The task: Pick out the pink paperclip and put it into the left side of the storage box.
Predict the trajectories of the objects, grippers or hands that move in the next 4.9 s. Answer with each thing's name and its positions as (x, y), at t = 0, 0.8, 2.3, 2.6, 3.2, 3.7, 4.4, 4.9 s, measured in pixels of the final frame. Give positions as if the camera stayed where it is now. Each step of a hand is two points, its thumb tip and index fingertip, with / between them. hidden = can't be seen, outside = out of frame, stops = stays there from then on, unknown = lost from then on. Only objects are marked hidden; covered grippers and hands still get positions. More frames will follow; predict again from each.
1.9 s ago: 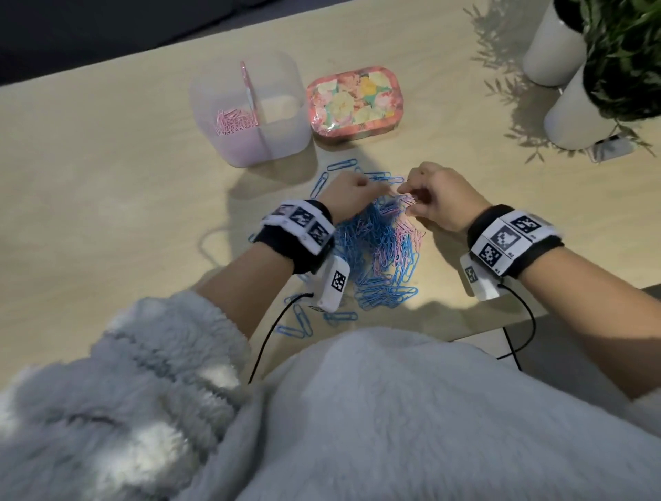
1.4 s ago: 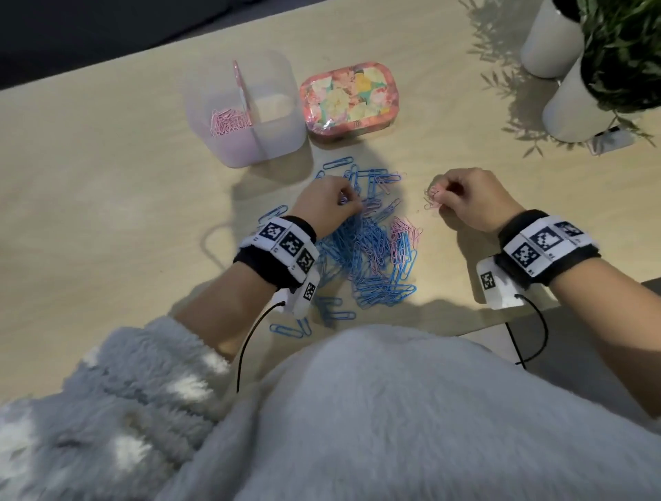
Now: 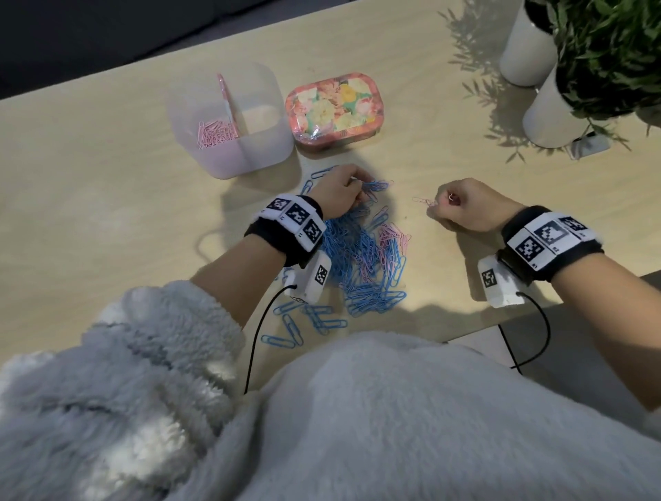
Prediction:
pile of blue and pink paperclips: (358, 253) (358, 253) (355, 254) (344, 263) stops
left hand: (358, 178)/(368, 180) (308, 131)/(306, 134) (333, 232)/(344, 219) (316, 221)/(327, 224) (307, 177)/(298, 180) (324, 207)/(318, 205) (322, 170)/(321, 182) (326, 183)/(324, 182)
right hand: (431, 213)/(447, 218) (416, 206)/(421, 209) (364, 183)/(357, 178) (367, 178)/(362, 180) (376, 198)/(371, 202) (377, 208)/(373, 210) (398, 201)/(391, 204) (397, 171)/(394, 175)

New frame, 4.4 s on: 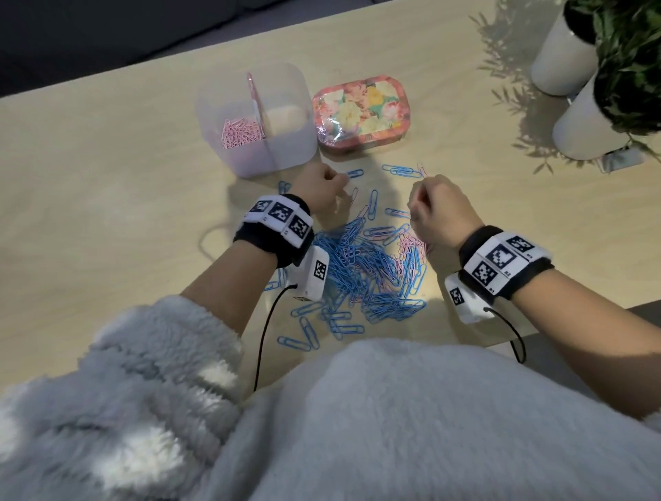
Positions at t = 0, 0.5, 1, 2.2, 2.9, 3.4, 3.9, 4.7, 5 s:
bunch of pink paperclips: hidden hidden hidden hidden (431, 205) (436, 201) (441, 197) (446, 213) (447, 219)
left hand: (345, 174)/(344, 185) (349, 186)/(346, 185) (361, 178)/(347, 190) (348, 172)/(356, 185) (354, 192)/(351, 198) (379, 208)/(374, 220) (367, 212)/(361, 215) (382, 225)/(375, 221) (380, 224)/(373, 221)
right hand: (422, 208)/(414, 210) (420, 177)/(417, 181) (442, 185)/(444, 168) (395, 221)/(400, 219) (416, 214)/(423, 215) (419, 203)/(424, 210) (418, 213)/(421, 216) (404, 224)/(411, 237) (438, 206)/(440, 211)

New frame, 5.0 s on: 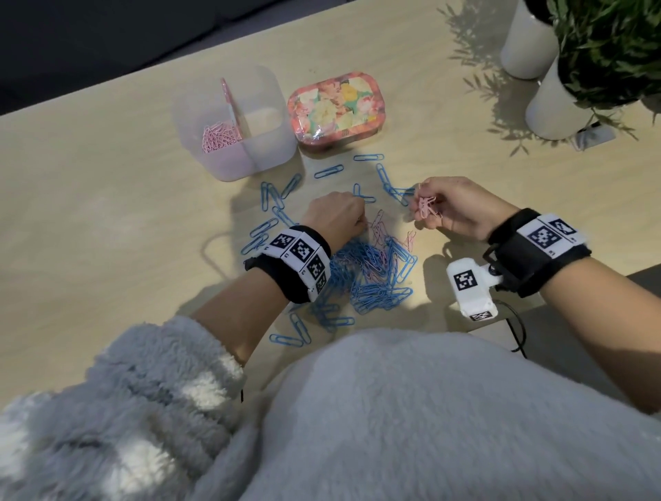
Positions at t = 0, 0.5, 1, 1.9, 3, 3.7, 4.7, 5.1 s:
bunch of pink paperclips: (427, 207) (408, 181) (387, 153) hidden hidden hidden hidden hidden
pile of blue and pink paperclips: (362, 269) (362, 269) (362, 269) (362, 269) (362, 269) (362, 269) (345, 268) (337, 273)
left hand: (363, 216)/(356, 214) (349, 217)/(347, 211) (347, 216)/(341, 213) (209, 108)/(209, 117) (380, 239)/(375, 231) (370, 205)/(370, 212) (326, 244)/(314, 242) (323, 246)/(319, 248)
right hand: (417, 194)/(418, 199) (384, 215)/(375, 214) (377, 166)/(378, 174) (235, 65)/(228, 74) (409, 244)/(409, 242) (459, 196)/(444, 194) (405, 206)/(401, 209) (331, 227)/(343, 224)

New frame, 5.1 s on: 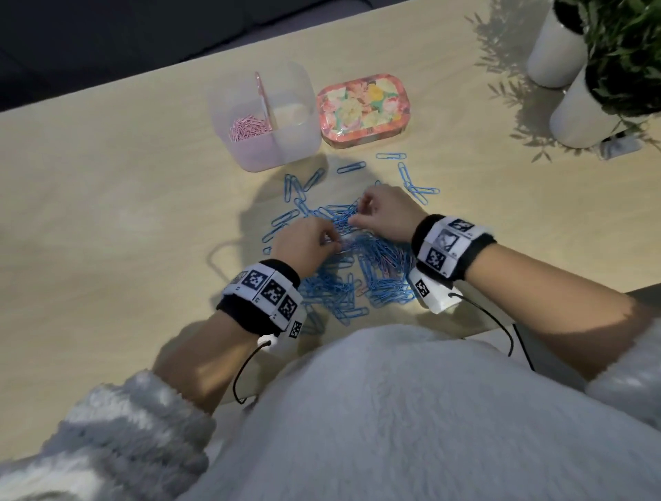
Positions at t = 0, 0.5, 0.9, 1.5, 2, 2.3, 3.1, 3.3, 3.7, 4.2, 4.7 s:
pile of blue and pink paperclips: (359, 268) (359, 268) (359, 268) (359, 268) (359, 268) (354, 269) (346, 272) stops
left hand: (342, 239)/(338, 240) (290, 182)/(286, 198) (234, 102)/(236, 108) (257, 208)/(269, 208) (279, 248)/(289, 248) (318, 269)/(318, 258) (284, 220)/(281, 220) (269, 210)/(269, 209) (297, 217)/(298, 216) (315, 227)/(316, 223) (295, 219)/(304, 224)
right hand: (351, 221)/(363, 218) (350, 207)/(348, 206) (345, 213)/(347, 212) (239, 95)/(241, 97) (294, 131)/(283, 134) (352, 227)/(349, 220) (367, 226)/(365, 227) (366, 218)/(363, 220) (345, 206)/(346, 205) (339, 221)/(340, 220) (360, 204)/(353, 215)

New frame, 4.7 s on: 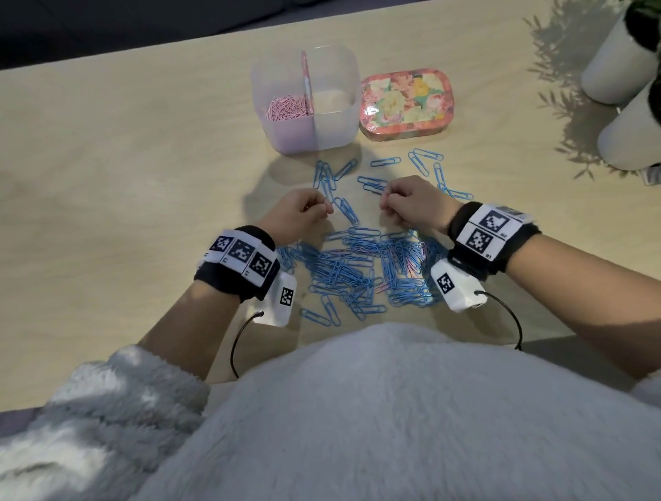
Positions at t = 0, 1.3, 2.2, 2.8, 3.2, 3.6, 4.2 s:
pile of blue and pink paperclips: (369, 270) (369, 270) (369, 270) (369, 270) (390, 267) (379, 267) (379, 267)
left hand: (323, 207)/(332, 213) (286, 80)/(285, 86) (366, 200)/(374, 207) (397, 216)/(400, 229) (401, 255)/(386, 248) (378, 224)/(382, 237) (395, 229)/(391, 229)
right hand: (391, 200)/(383, 210) (400, 202)/(396, 206) (413, 192)/(413, 198) (424, 239)/(440, 237) (439, 245)/(431, 241) (452, 232)/(441, 229) (452, 241)/(446, 238)

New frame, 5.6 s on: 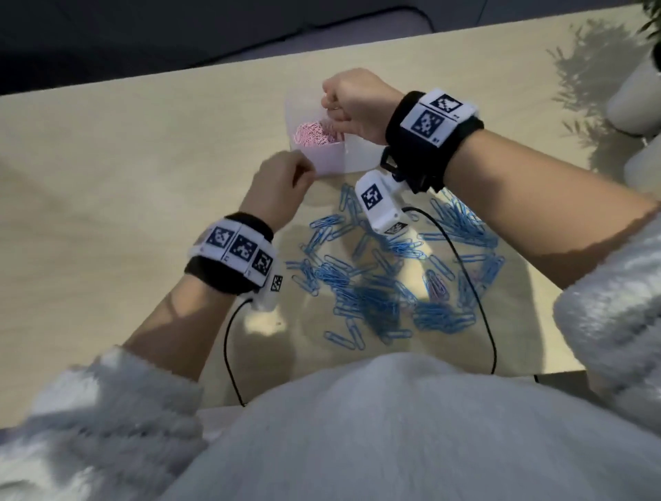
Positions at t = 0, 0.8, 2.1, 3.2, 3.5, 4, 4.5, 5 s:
pile of blue and pink paperclips: (393, 286) (389, 289) (428, 277) stops
left hand: (311, 171)/(311, 173) (388, 250)/(384, 246) (432, 282)/(424, 275) (430, 290)/(430, 282) (434, 279)/(434, 279) (440, 276)/(443, 280) (439, 290)/(437, 287) (433, 288)/(430, 279)
right hand: (331, 105)/(327, 96) (415, 250)/(411, 241) (487, 257)/(487, 272) (503, 257)/(503, 258) (499, 232)/(489, 238) (491, 245)/(488, 245) (462, 284)/(464, 284) (439, 322)/(445, 302)

